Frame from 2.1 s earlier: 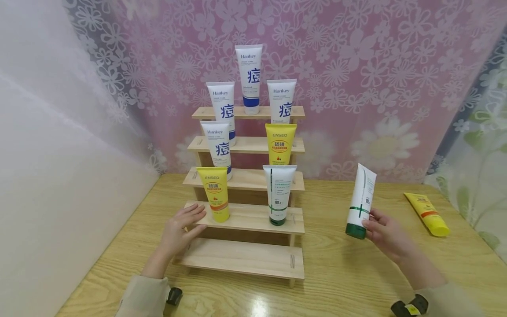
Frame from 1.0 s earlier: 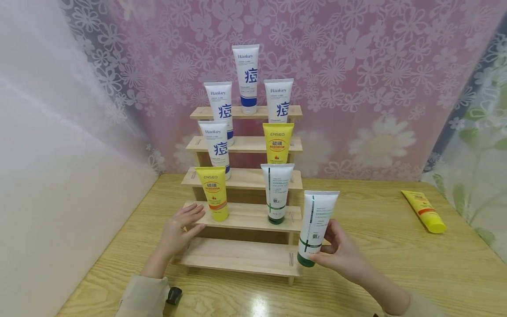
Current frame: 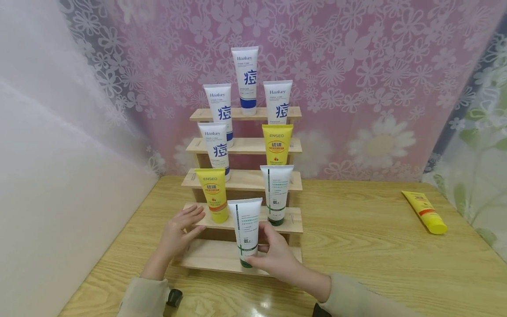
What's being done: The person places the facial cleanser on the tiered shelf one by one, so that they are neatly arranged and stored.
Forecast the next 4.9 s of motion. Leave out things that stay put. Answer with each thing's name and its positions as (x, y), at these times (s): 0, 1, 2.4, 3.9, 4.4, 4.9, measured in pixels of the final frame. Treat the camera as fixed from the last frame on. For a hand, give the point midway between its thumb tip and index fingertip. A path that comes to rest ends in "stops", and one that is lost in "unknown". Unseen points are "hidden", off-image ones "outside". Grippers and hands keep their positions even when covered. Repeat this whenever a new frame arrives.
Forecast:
white cleanser tube with green cap: (246, 232) (213, 231) stops
right hand: (253, 241) (223, 242) (224, 242) (324, 239) (363, 226) (404, 213)

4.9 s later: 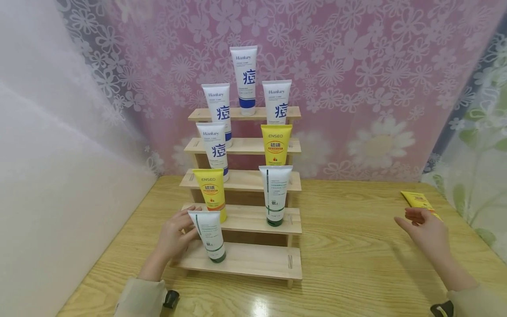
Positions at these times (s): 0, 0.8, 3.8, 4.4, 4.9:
yellow cleanser tube: (421, 206) (421, 206) hidden (367, 219) (338, 235)
right hand: (403, 213) (435, 209) unknown

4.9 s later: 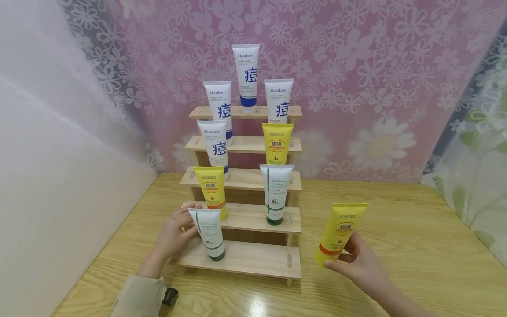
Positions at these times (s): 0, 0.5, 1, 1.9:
yellow cleanser tube: (338, 235) (305, 239) (283, 243) (277, 240)
right hand: (332, 244) (301, 250) (283, 252) (279, 251)

